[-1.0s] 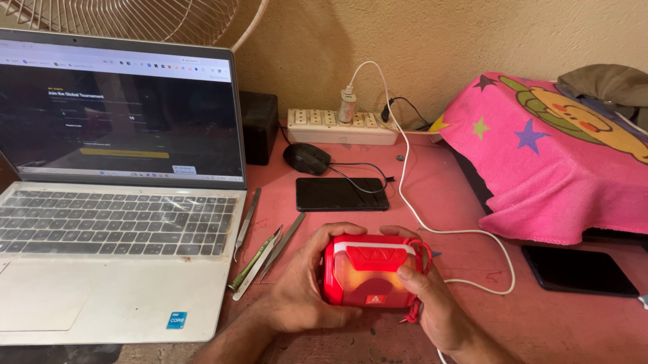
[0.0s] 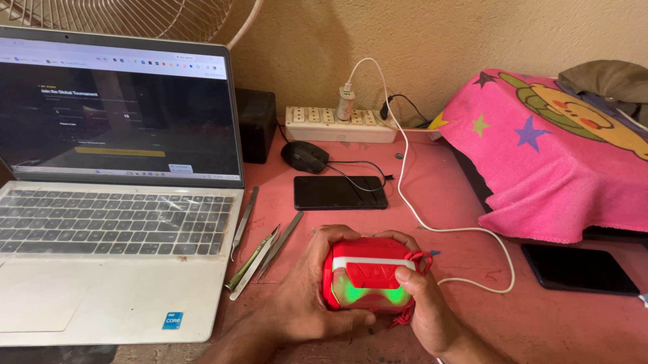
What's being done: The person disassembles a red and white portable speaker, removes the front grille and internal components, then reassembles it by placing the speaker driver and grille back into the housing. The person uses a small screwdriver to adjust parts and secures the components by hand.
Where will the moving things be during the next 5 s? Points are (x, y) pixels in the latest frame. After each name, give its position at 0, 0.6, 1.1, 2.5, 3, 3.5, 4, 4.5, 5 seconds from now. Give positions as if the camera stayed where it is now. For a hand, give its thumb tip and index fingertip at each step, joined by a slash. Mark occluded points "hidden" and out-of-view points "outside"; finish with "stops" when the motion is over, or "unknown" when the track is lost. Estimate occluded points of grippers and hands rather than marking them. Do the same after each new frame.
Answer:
right hand: (401, 271)/(378, 240) (405, 256)/(370, 252) (405, 260)/(375, 248) (405, 260)/(371, 253) (403, 259)/(378, 250) stops

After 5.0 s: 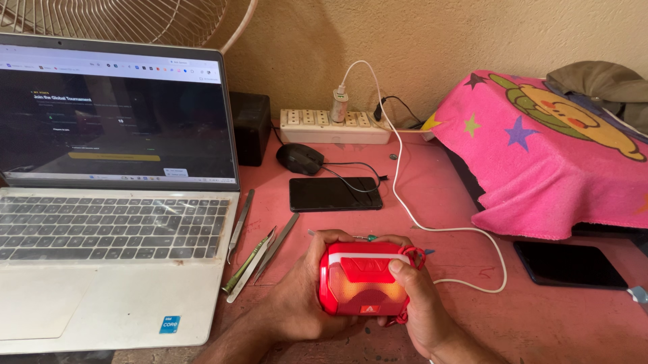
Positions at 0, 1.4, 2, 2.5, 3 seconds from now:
red and white portable speaker: (364, 279) (362, 259) (345, 248) (344, 258) (344, 256)
left hand: (359, 327)/(352, 242) (356, 311)/(340, 222) (358, 299)/(328, 211) (356, 317)/(336, 223) (355, 317)/(342, 228)
right hand: (398, 261)/(376, 247) (381, 271)/(393, 222) (369, 293)/(374, 220) (420, 232)/(417, 216) (429, 221)/(426, 214)

